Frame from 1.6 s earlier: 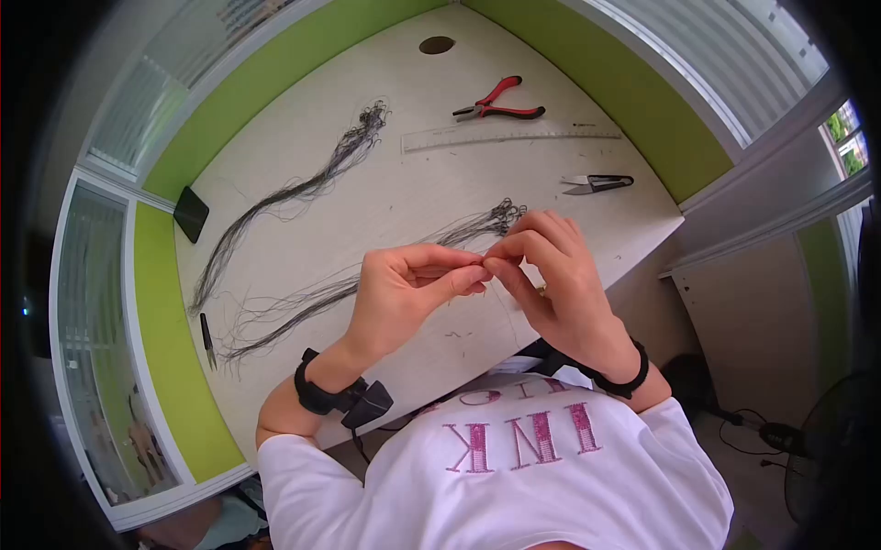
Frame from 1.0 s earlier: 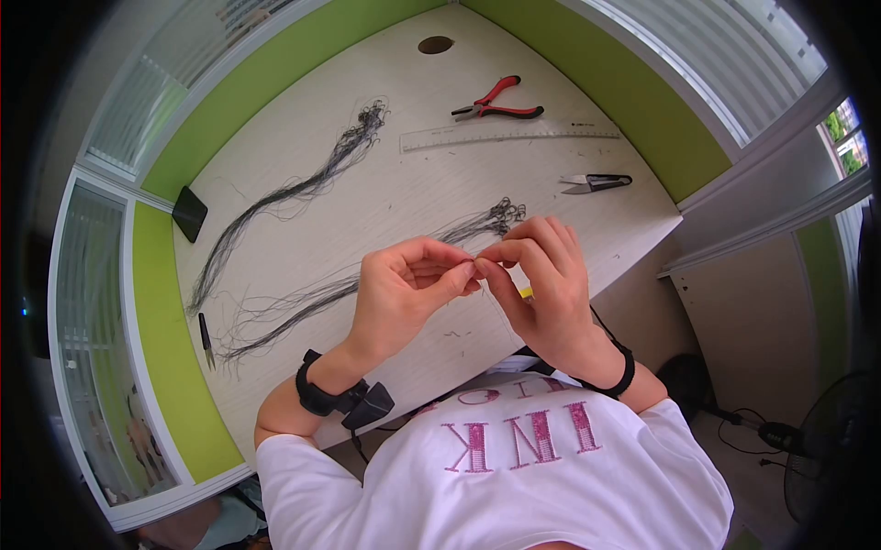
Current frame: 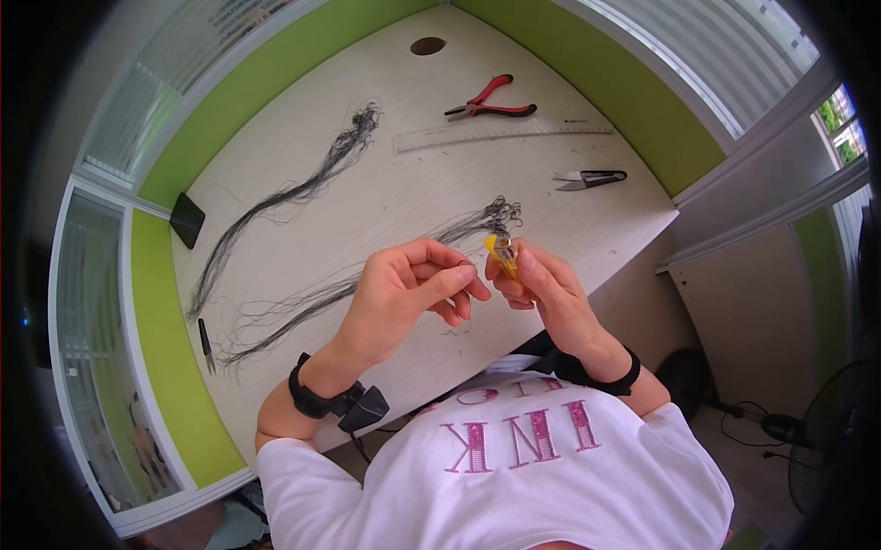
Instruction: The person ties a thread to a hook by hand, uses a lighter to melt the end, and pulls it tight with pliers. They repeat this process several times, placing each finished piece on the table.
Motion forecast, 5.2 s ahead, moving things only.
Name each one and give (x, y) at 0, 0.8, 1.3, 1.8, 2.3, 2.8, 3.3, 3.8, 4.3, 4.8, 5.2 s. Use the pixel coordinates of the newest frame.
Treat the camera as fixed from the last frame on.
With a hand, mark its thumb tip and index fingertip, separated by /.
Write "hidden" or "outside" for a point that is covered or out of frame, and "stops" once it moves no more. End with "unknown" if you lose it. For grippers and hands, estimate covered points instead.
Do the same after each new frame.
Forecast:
yellow lighter: (504, 257) (513, 273) (511, 277) (506, 272) (513, 266) (515, 294) (525, 282) (512, 281) (502, 279) (512, 290) (505, 299)
fishing hook with black thread: (471, 267) (469, 270) (470, 273) (471, 275) (473, 277) stops
right hand: (523, 249)/(495, 276) (516, 236)/(510, 294) (513, 244)/(509, 292) (505, 240)/(502, 291) (481, 279)/(480, 271) (493, 287)/(486, 270) (508, 278)/(497, 260) (501, 286)/(484, 270) (494, 293)/(484, 275) (500, 290)/(485, 271) (488, 295)/(488, 275)

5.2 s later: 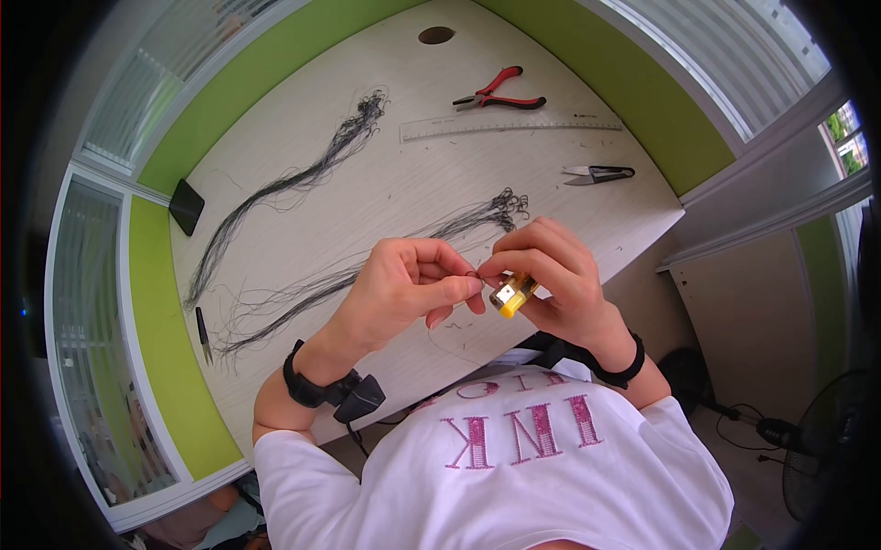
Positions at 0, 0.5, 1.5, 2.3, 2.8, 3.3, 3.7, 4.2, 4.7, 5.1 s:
yellow lighter: (513, 293) (515, 292) (519, 261) (548, 259) (529, 266) (524, 267) (525, 276) (531, 269) (531, 272) (546, 256)
fishing hook with black thread: (478, 275) (478, 274) (487, 269) (490, 254) (486, 258) (484, 260) (487, 268) (498, 269) (497, 270) (513, 254)
right hand: (496, 288)/(497, 267) (495, 289)/(501, 267) (497, 277)/(497, 262) (516, 255)/(507, 238) (510, 267)/(501, 251) (511, 268)/(498, 251) (510, 280)/(500, 262) (521, 282)/(510, 263) (519, 283)/(508, 262) (531, 263)/(526, 248)

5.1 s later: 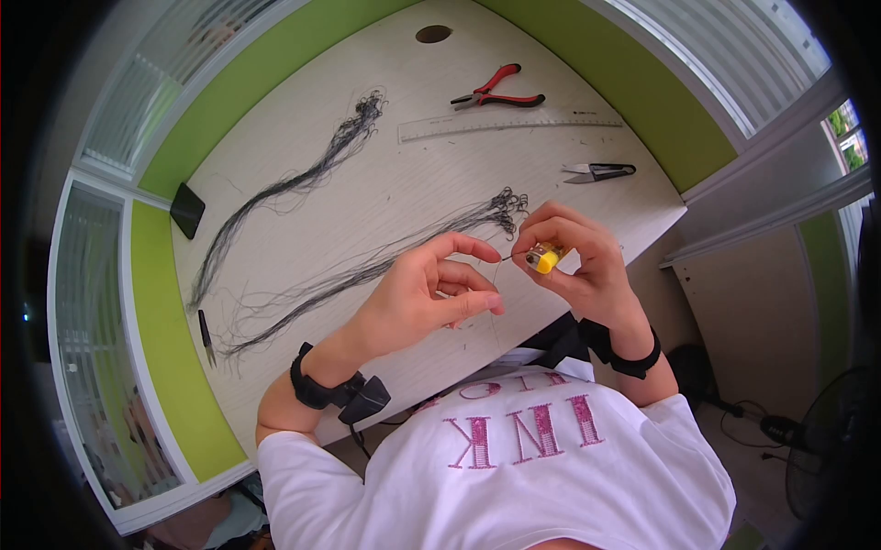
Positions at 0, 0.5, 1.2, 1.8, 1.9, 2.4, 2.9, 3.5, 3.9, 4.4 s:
yellow lighter: (545, 257) (549, 199) (544, 191) (571, 204) (567, 204) (563, 206) (561, 207) (547, 169) (539, 182) (665, 172)
fishing hook with black thread: (511, 256) (521, 200) hidden hidden hidden hidden hidden hidden hidden hidden
fishing hook with black thread: hidden hidden hidden hidden hidden hidden (375, 129) (478, 157) (499, 183) (617, 166)
left hand: (486, 285)/(489, 266) (239, 298)/(248, 310) (219, 290)/(215, 287) (321, 116)/(319, 117) (321, 126)/(319, 125) (353, 117)/(350, 111) (370, 129)/(366, 128) (463, 154)/(461, 153) (485, 187)/(479, 180) (214, 244)/(206, 248)
right hand: (530, 264)/(524, 249) (535, 204)/(541, 203) (529, 199)/(529, 190) (551, 203)/(556, 203) (549, 204)/(552, 203) (546, 204)/(549, 202) (547, 209)/(548, 203) (518, 176)/(517, 166) (507, 190)/(512, 189) (632, 166)/(620, 169)

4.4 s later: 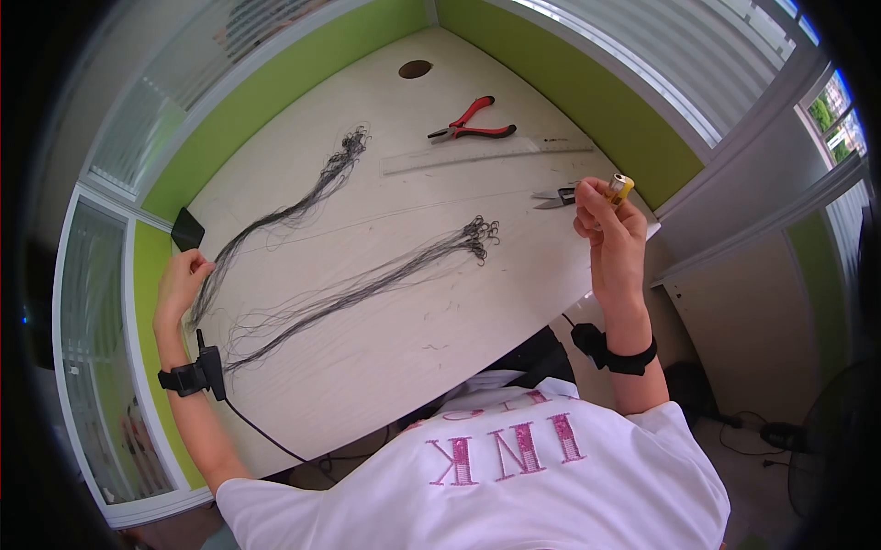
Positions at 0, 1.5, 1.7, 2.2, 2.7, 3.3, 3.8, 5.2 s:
yellow lighter: (619, 190) (500, 250) (491, 260) (495, 266) (520, 246) (541, 246) stops
black thread snips: (564, 198) (564, 198) (564, 198) (564, 198) (564, 198) (563, 196) (530, 277) (467, 274)
fishing hook with black thread: (578, 188) (460, 264) (455, 265) (456, 274) (442, 255) (439, 258) (428, 249) (435, 258)
left hand: (212, 266)/(205, 270) (451, 279)/(447, 269) (451, 280)/(450, 270) (452, 284)/(453, 278) (432, 264)/(440, 259) (432, 267)/(439, 261) (424, 259)/(427, 252) (427, 269)/(431, 259)
right hand: (588, 187)/(578, 190) (469, 264)/(468, 256) (466, 270)/(468, 262) (466, 276)/(470, 271) (512, 260)/(521, 241) (580, 207)/(572, 182) (494, 281)/(502, 265) (461, 272)/(467, 312)

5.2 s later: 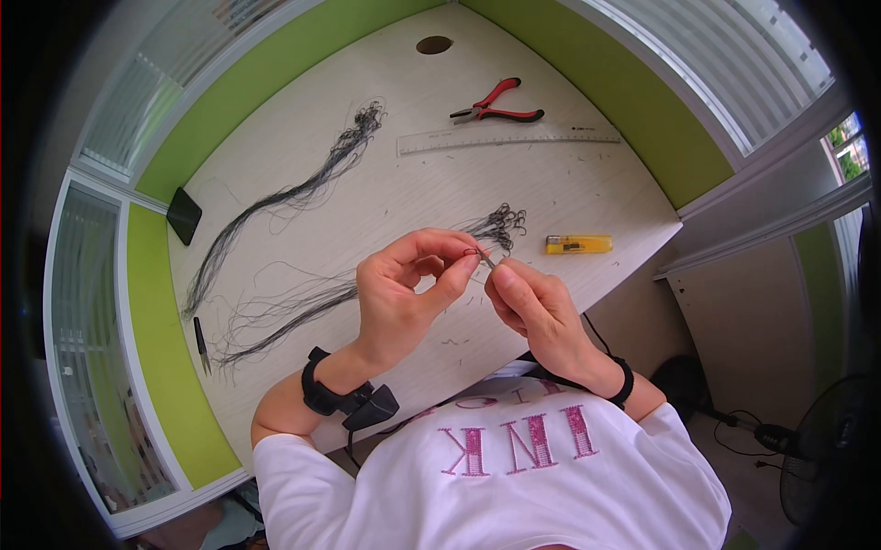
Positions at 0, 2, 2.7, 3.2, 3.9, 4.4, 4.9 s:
black thread snips: (502, 269) (506, 281) (508, 282) (507, 280) (507, 283) (509, 283) (606, 194)
fishing hook with black thread: (474, 253) (472, 262) (474, 258) (474, 257) (474, 260) (475, 260) (496, 262)
left hand: (463, 264)/(468, 253) (467, 271)/(463, 271) (466, 268)/(465, 268) (465, 265)/(467, 267) (464, 267)/(466, 269) (467, 268)/(466, 269) (486, 270)/(498, 265)
right hand: (503, 270)/(503, 312) (509, 273)/(509, 325) (511, 270)/(519, 319) (513, 266)/(519, 317) (511, 266)/(520, 319) (514, 265)/(526, 319) (584, 195)/(596, 203)

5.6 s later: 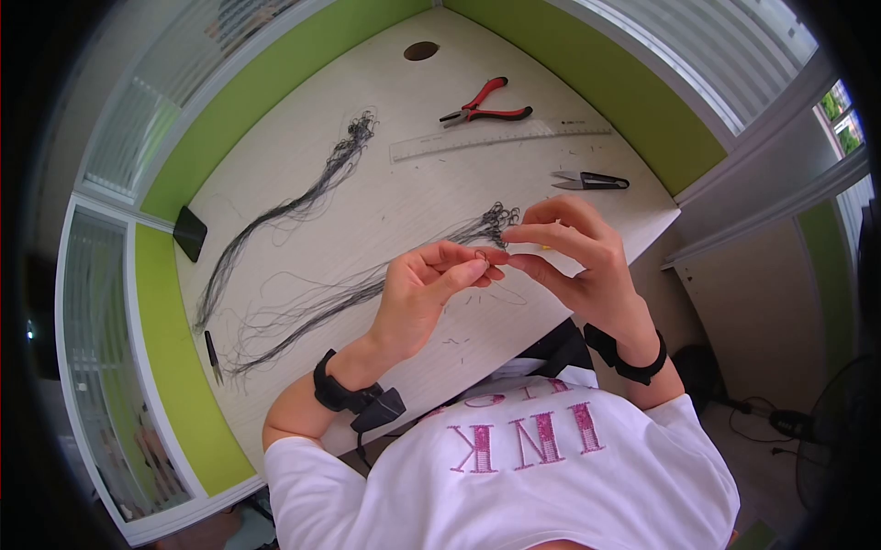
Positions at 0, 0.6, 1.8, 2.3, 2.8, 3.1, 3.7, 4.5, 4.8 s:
yellow lighter: (546, 246) hidden (565, 240) (540, 254) (518, 263) (511, 266) (518, 245) (510, 271) (503, 268)
fishing hook with black thread: (482, 256) (476, 251) (467, 251) (463, 253) (468, 257) stops
left hand: (475, 265)/(489, 260) (469, 262)/(479, 254) (462, 262)/(466, 257) (460, 261)/(461, 256) (464, 268)/(465, 262) (465, 269)/(469, 261) (468, 271)/(471, 268) (468, 268)/(477, 265) (470, 269)/(479, 266)
right hand: (521, 261)/(523, 237) (519, 271)/(522, 254) (557, 241)/(562, 223) (556, 230)/(523, 231) (518, 233)/(520, 277) (514, 237)/(514, 282) (521, 235)/(509, 272) (501, 271)/(500, 246) (497, 274)/(495, 251)

